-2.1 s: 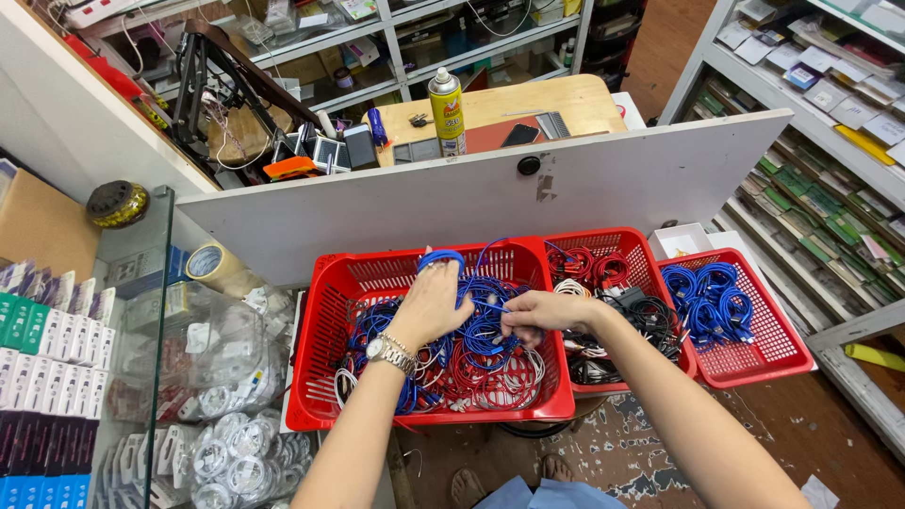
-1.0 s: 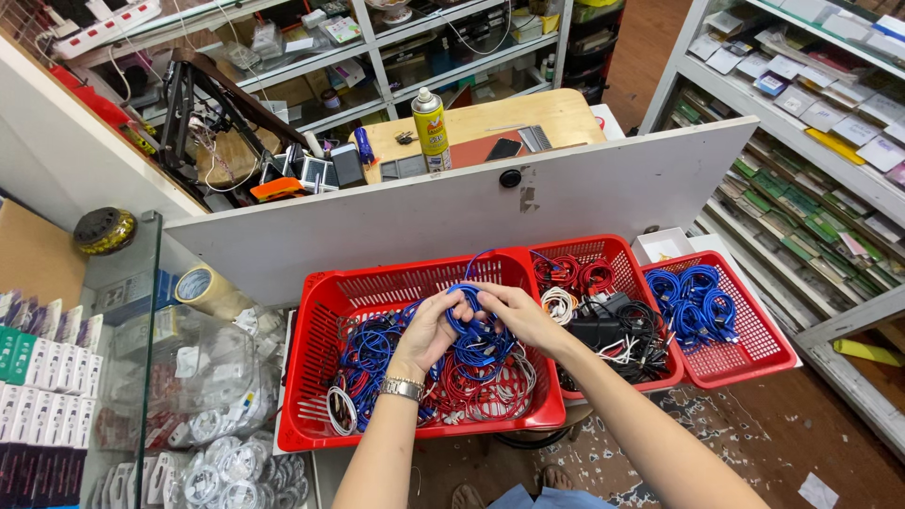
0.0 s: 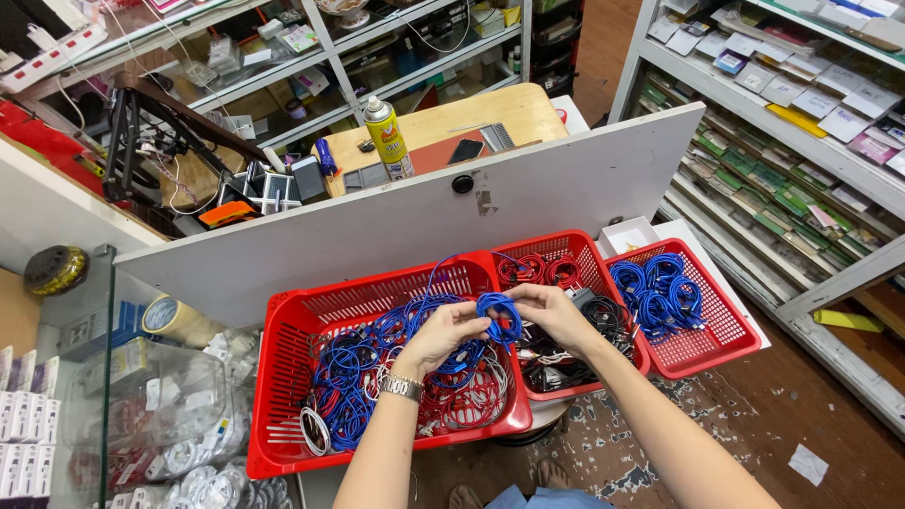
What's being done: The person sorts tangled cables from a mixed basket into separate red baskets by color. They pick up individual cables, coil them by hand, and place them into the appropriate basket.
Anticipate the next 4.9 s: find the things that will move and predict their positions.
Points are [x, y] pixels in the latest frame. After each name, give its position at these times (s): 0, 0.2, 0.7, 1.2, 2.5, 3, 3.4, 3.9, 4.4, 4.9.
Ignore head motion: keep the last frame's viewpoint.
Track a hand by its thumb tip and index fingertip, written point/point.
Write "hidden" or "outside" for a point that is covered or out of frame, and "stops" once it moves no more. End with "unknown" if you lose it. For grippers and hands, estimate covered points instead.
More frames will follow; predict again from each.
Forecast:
blue cable: [498, 317] [496, 309] [496, 299] [557, 287] [664, 255] hidden hidden hidden hidden hidden
white cable: hidden hidden [382, 374] [382, 374] [382, 374] [382, 374] [402, 363] [347, 346] [363, 328] [401, 306]
left hand: [489, 322]/[497, 317] [494, 310]/[497, 306] [495, 305]/[483, 302] [555, 289]/[552, 285] [644, 255]/[648, 251] [474, 272]/[484, 272] [389, 370]/[386, 370] [315, 305]/[329, 316] [324, 319]/[325, 305] [339, 351]/[326, 340]
right hand: [512, 307]/[499, 300] [511, 307]/[501, 300] [503, 297]/[507, 281] [564, 296]/[561, 273] [679, 237]/[674, 232] [497, 267]/[491, 264] [410, 371]/[407, 358] [382, 300]/[380, 290] [371, 354]/[374, 354] [406, 294]/[410, 289]

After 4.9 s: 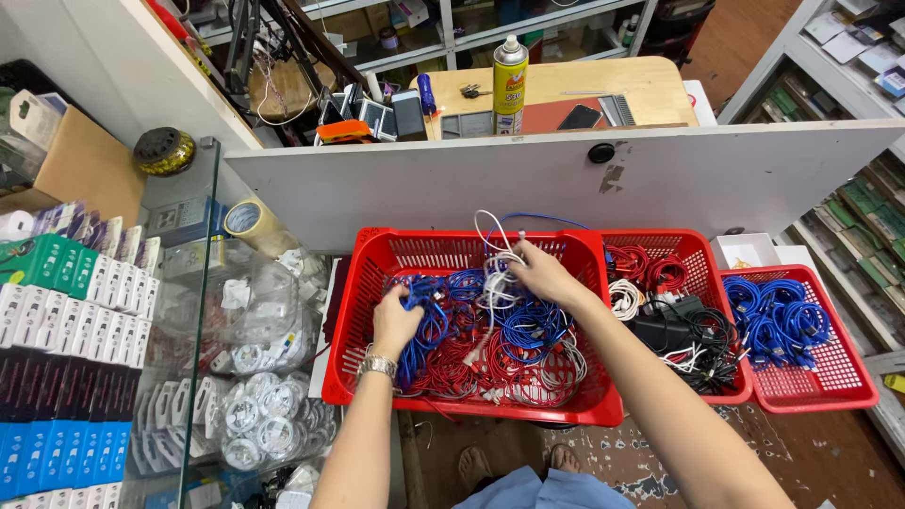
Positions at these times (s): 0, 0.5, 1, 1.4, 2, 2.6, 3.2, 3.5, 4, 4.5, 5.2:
blue cable: hidden [474, 254] [552, 274] [526, 264] [490, 281] [484, 278] [380, 307] [357, 301] [476, 301] [511, 291] [535, 285]
white cable: [496, 279] [527, 331] stops
tangled bunch of blue and red cables: [427, 318] [445, 291] [416, 322] [435, 362] stops
left hand: [418, 307]/[407, 292] [437, 263]/[437, 251] [387, 292]/[383, 276] [488, 273]/[492, 271] [475, 286]/[489, 289] [421, 319]/[418, 339] [423, 287]/[443, 319] [338, 289]/[354, 299] [502, 291]/[503, 294] [437, 271]/[452, 273] [502, 275]/[503, 294]
right hand: [505, 268]/[508, 263] [480, 273]/[478, 248] [557, 253]/[560, 257] [536, 248]/[526, 256] [507, 295]/[504, 278] [535, 236]/[549, 236] [456, 331]/[441, 281] [505, 272]/[514, 286] [526, 312]/[516, 316] [596, 305]/[580, 317] [615, 308]/[603, 328]

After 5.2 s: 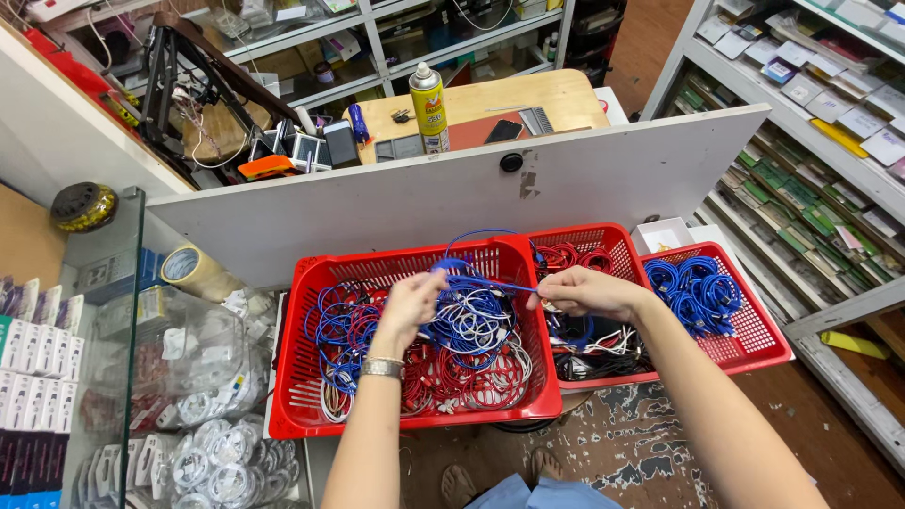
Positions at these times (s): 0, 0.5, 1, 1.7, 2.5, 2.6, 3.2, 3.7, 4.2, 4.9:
blue cable: [471, 279] [432, 249] [436, 267] [398, 251] [445, 265] [436, 269] [431, 263] [439, 264] [459, 272] [442, 275]
left hand: [440, 274]/[444, 292] [418, 247]/[425, 287] [412, 276]/[432, 297] [351, 266]/[370, 276] [424, 278]/[437, 301] [417, 266]/[433, 275] [418, 251]/[435, 254] [420, 249]/[435, 252] [433, 256]/[445, 268] [427, 257]/[442, 265]
right hand: [543, 290]/[535, 310] [564, 312]/[565, 296] [468, 246]/[459, 261] [505, 240]/[493, 260] [493, 218]/[485, 228] [483, 247]/[475, 253] [459, 300]/[457, 313] [469, 275]/[461, 281] [479, 268]/[470, 277] [462, 297]/[454, 298]

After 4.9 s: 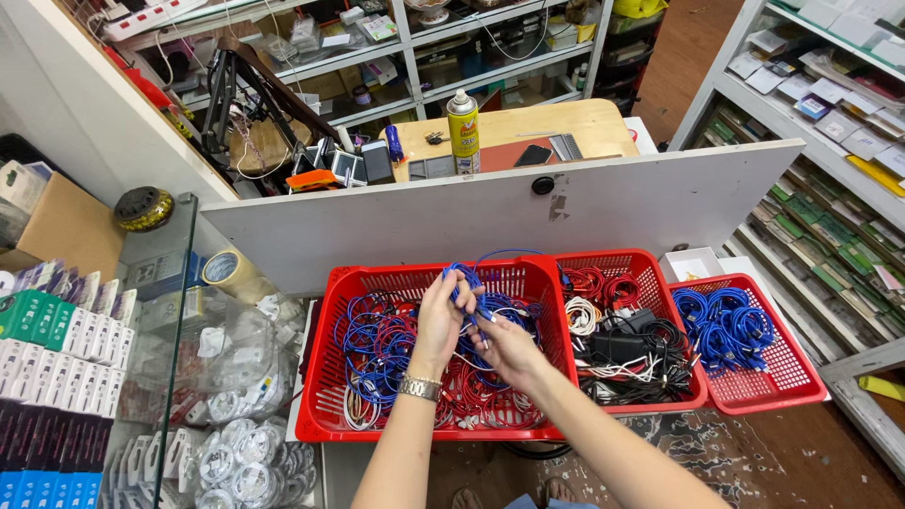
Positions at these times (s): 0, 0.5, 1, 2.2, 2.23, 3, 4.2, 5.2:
blue cable: [465, 290] [456, 295] [460, 283] [651, 304] [661, 310] [756, 365] [757, 374] [757, 374]
white cable: [498, 337] [498, 337] [498, 337] [498, 337] [498, 337] [498, 337] [499, 338] [462, 342]
left hand: [452, 271]/[466, 279] [448, 276]/[459, 278] [470, 276]/[468, 274] [627, 303]/[624, 292] [638, 307]/[635, 297] [736, 368]/[734, 357] [477, 300]/[482, 301] [446, 300]/[444, 276]
right hand: [483, 312]/[475, 313] [471, 335]/[475, 319] [485, 314]/[492, 312] [653, 306]/[648, 292] [664, 313]/[659, 299] [772, 371]/[767, 368] [514, 318]/[511, 310] [478, 335]/[477, 324]

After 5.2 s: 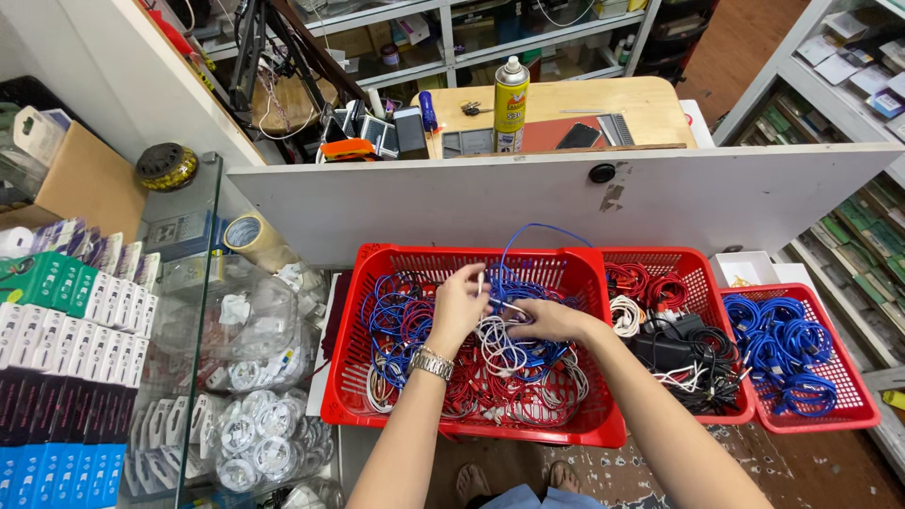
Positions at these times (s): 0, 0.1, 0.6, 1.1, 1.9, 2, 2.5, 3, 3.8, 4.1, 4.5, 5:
white cable: [498, 336] [494, 332] [575, 298] [556, 318] [513, 264] [490, 289] [499, 290] [491, 305] [510, 318] [478, 288] [487, 308] [495, 308]
left hand: [485, 292]/[484, 266] [493, 267]/[490, 242] [399, 305]/[398, 300] [515, 304]/[514, 273] [504, 263]/[522, 265] [473, 251]/[491, 252] [493, 296]/[514, 324] [478, 299]/[476, 318] [488, 320]/[488, 345] [452, 264]/[470, 280] [484, 302]/[494, 324] [486, 299]/[499, 301]
right hand: [515, 331]/[513, 318] [517, 307]/[514, 321] [683, 212]/[661, 222] [557, 274]/[540, 285] [542, 258]/[544, 261] [511, 299]/[508, 305] [525, 256]/[522, 262] [520, 299]/[513, 303] [553, 294]/[544, 300] [515, 319]/[499, 325] [518, 296]/[514, 297] [516, 299]/[499, 300]

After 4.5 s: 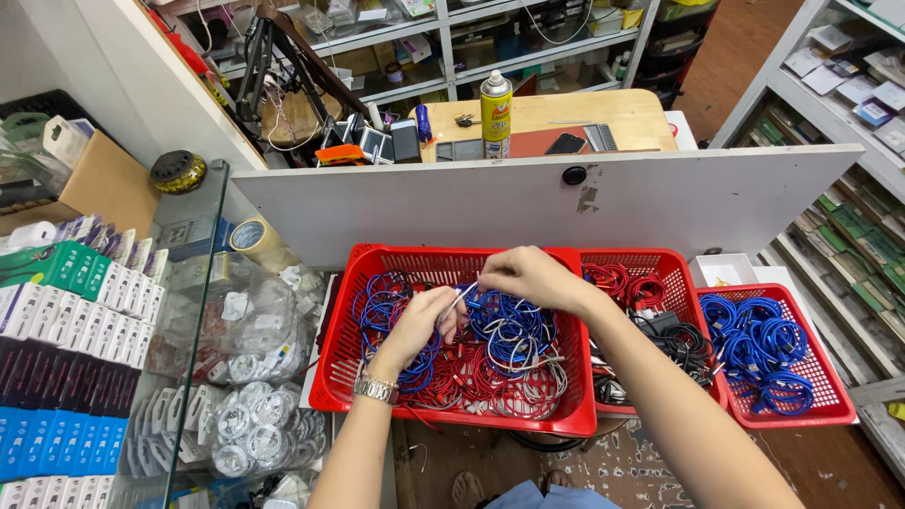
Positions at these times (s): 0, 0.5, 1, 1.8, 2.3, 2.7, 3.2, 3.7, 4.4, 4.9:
white cable: [460, 298] [469, 300] [486, 293] [551, 302] [600, 314] stops
blue cable: hidden hidden hidden hidden hidden hidden hidden [410, 329] [448, 250] [430, 297]
left hand: [455, 291]/[464, 312] [457, 289]/[471, 292] [471, 289]/[481, 283] [544, 292]/[543, 287] [583, 306]/[586, 304] [563, 312]/[570, 310] [415, 334]/[420, 338] [400, 355]/[394, 327] [423, 299]/[422, 294] [403, 266]/[381, 257]
right hand: [485, 286]/[484, 289] [488, 292]/[473, 293] [506, 284]/[496, 279] [560, 298]/[551, 280] [602, 317]/[602, 300] [588, 289]/[582, 279] [460, 343]/[454, 340] [425, 336]/[427, 322] [478, 261]/[474, 240] [452, 332]/[458, 332]

